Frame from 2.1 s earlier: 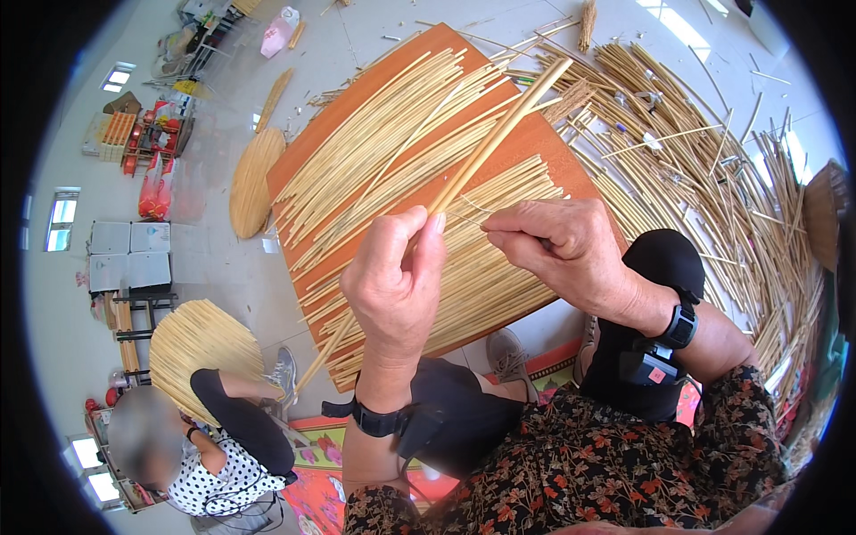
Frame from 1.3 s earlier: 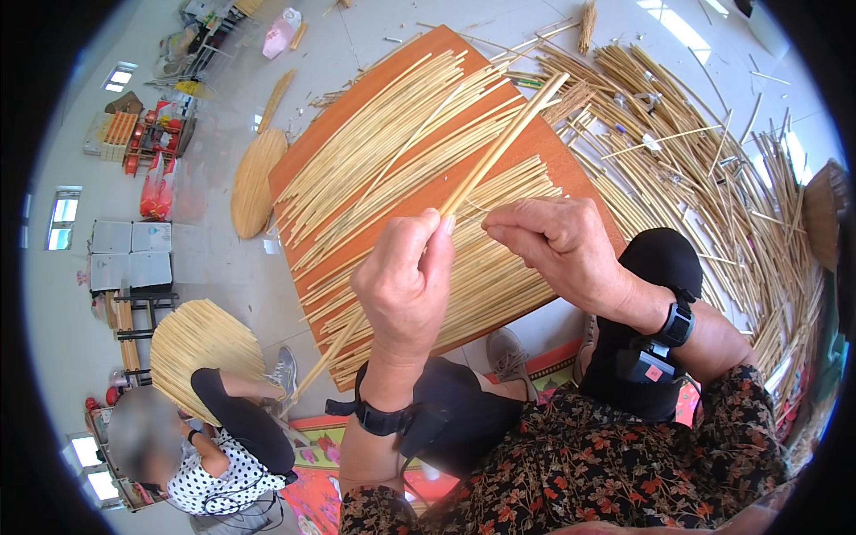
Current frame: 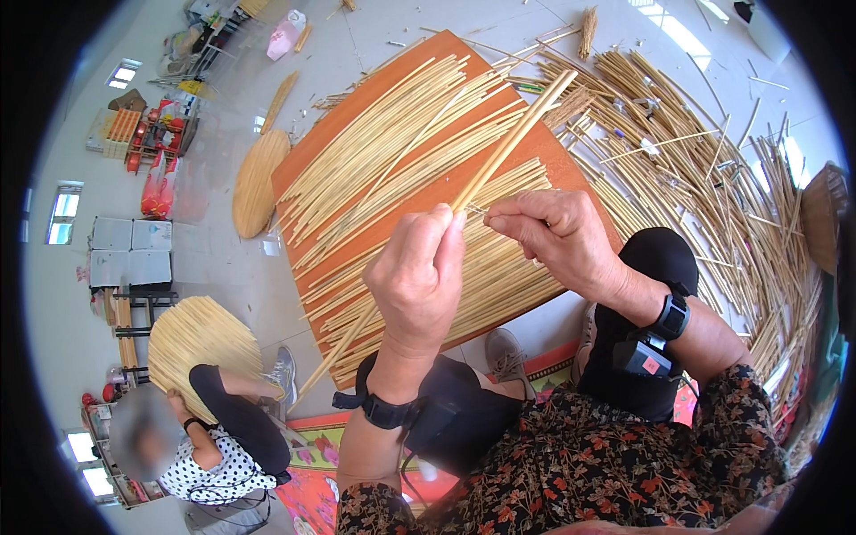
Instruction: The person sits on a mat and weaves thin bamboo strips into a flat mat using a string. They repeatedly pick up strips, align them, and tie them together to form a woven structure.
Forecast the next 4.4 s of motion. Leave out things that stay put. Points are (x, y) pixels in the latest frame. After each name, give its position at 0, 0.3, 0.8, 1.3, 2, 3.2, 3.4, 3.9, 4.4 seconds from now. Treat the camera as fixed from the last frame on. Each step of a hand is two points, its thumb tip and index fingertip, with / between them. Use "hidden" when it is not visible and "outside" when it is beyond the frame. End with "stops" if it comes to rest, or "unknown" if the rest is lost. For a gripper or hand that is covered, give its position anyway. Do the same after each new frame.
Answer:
pair of thin bamboo strips: (448, 217) (433, 209) (438, 213) (459, 215) (481, 214) (389, 224) (385, 207) (413, 201) (420, 204)
needle with white string: (479, 207) (469, 199) (475, 204) (462, 195) (475, 191) (495, 192) (421, 126) (469, 117) (456, 145)
left hand: (455, 218)/(447, 215) (445, 205)/(435, 204) (452, 208)/(442, 207) (470, 213)/(464, 209) (489, 213)/(488, 209) (482, 193)/(470, 192) (455, 186)/(446, 186) stops
right hand: (495, 224)/(487, 216) (490, 211)/(484, 216) (497, 216)/(492, 219) (492, 204)/(488, 218) (490, 182)/(489, 202) (430, 122)/(440, 125) (368, 65)/(379, 76) (440, 45)/(441, 55) (460, 172)/(468, 175)

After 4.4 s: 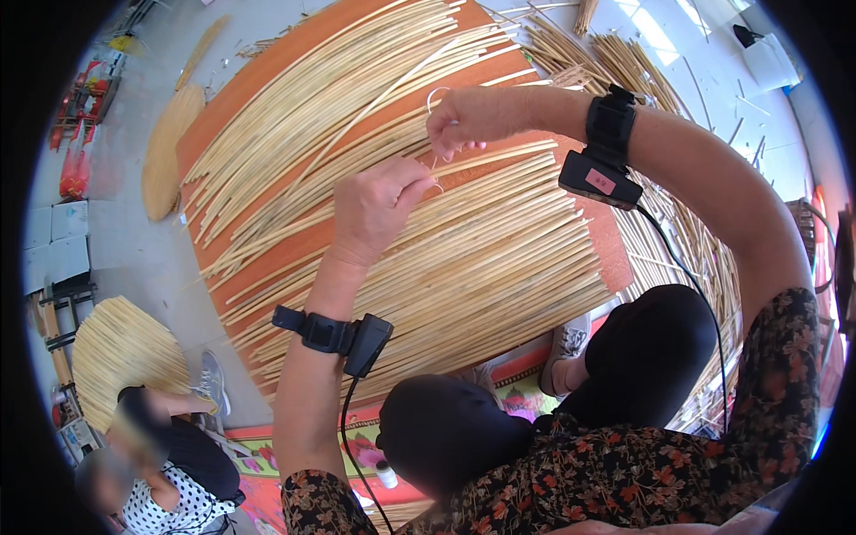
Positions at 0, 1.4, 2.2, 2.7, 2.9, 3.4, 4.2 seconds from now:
pair of thin bamboo strips: (374, 198) (379, 208) (374, 215) stops
needle with white string: (432, 114) (419, 113) (475, 326) (474, 278) (470, 274) (467, 266) (464, 269)
left hand: (427, 183)/(420, 178) (419, 225)/(422, 193) (418, 227)/(421, 189) (416, 238)/(412, 190) (364, 205)/(361, 186) (334, 187)/(335, 170) (303, 144)/(306, 132)
right hand: (434, 153)/(442, 157) (430, 113)/(430, 136) (519, 456)/(526, 440) (448, 406)/(451, 393) (447, 409)/(448, 396) (462, 395)/(464, 385) (469, 402)/(476, 395)

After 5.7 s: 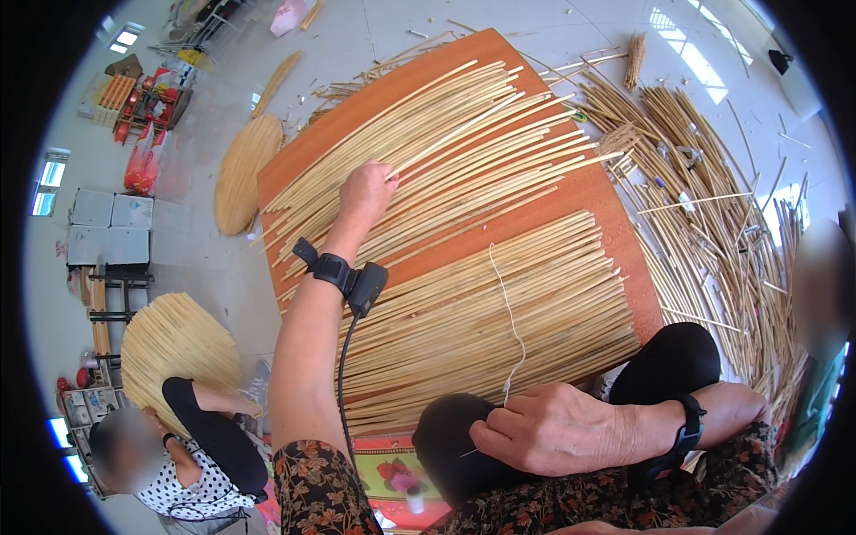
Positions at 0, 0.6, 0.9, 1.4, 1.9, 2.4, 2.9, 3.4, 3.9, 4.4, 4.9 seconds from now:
needle with white string: (514, 325) (514, 309) (516, 326) hidden hidden hidden (539, 338) (531, 316) (523, 298) (517, 283) hidden
pair of thin bamboo strips: (381, 181) (389, 177) (395, 297) (464, 360) (462, 364) (455, 371) (361, 326) (417, 324) (429, 304) (425, 284) (482, 263)
left hand: (395, 180)/(389, 178) (382, 182)/(390, 182) (407, 302)/(430, 298) (421, 424)/(443, 424) (415, 425)/(440, 432) (410, 427)/(428, 426) (100, 378)/(83, 352) (296, 382)/(308, 354) (376, 335)/(394, 326) (408, 307)/(420, 292) (389, 299)/(404, 274)
right hand: (505, 443)/(512, 436) (506, 378)/(493, 351) (513, 308)/(490, 283) (509, 306)/(486, 314) (490, 325)/(462, 328) (490, 346)/(457, 346) (558, 241)/(523, 250) (562, 259)/(513, 246) (583, 209)/(552, 212) (586, 194)/(569, 197) (583, 211)/(555, 216)

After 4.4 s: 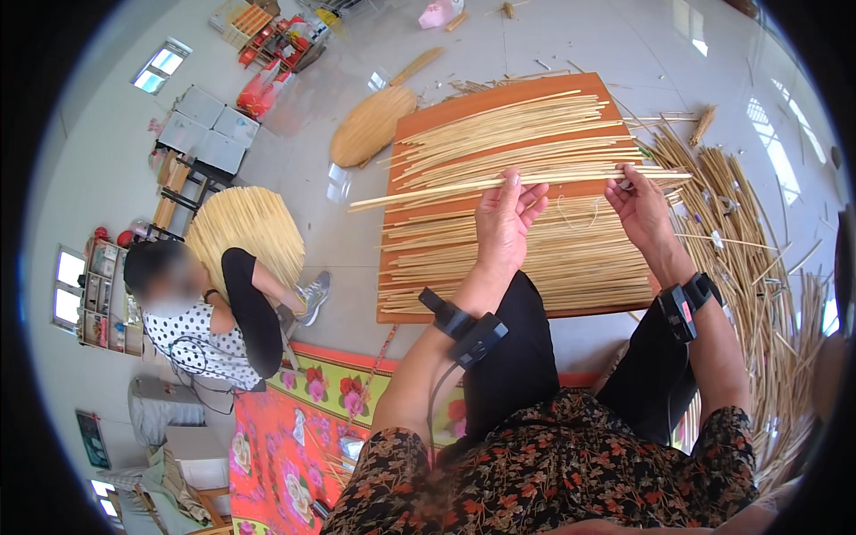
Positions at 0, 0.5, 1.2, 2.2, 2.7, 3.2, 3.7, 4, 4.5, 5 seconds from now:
pair of thin bamboo strips: (522, 182) (559, 175) (559, 175) (556, 179) (528, 183) (526, 183) (536, 173) (547, 175) (564, 183) (554, 184)
left hand: (513, 176)/(521, 176) (498, 179)/(509, 177) (499, 178)/(511, 175) (503, 177)/(516, 179) (492, 179)/(506, 182) (466, 185)/(482, 188) (470, 178)/(488, 183) (543, 190)/(542, 171) (570, 189)/(580, 172) (552, 188)/(562, 172)
right hand: (629, 166)/(618, 167) (620, 157)/(605, 161) (602, 161)/(584, 164) (627, 158)/(616, 163) (640, 159)/(628, 163) (636, 155)/(623, 159) (636, 151)/(624, 156) (629, 153)/(615, 161) (612, 163)/(597, 172) (626, 160)/(611, 166)

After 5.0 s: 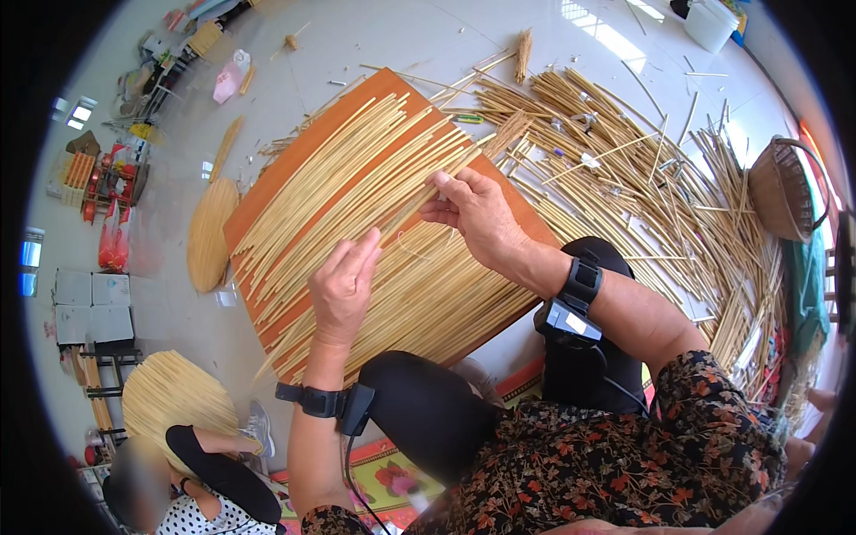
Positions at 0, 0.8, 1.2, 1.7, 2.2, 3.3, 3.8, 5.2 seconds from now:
needle with white string: (420, 257) (421, 255) (423, 255) (433, 244) (441, 236) (433, 250) (437, 245) (425, 254)
pair of thin bamboo strips: (374, 246) (373, 239) (372, 245) (366, 249) (361, 260) (372, 237) (354, 252) (379, 234)
left hand: (376, 250)/(376, 228) (373, 246)/(374, 225) (371, 252)/(371, 231) (389, 240)/(390, 220) (410, 231)/(411, 214) (396, 227)/(398, 213) (402, 214)/(402, 213) (380, 231)/(381, 225)
right hand: (440, 170)/(427, 185) (441, 168)/(427, 180) (433, 175)/(419, 184) (453, 169)/(448, 175) (465, 170)/(461, 176) (447, 168)/(447, 178) (461, 164)/(456, 168) (434, 173)/(429, 184)

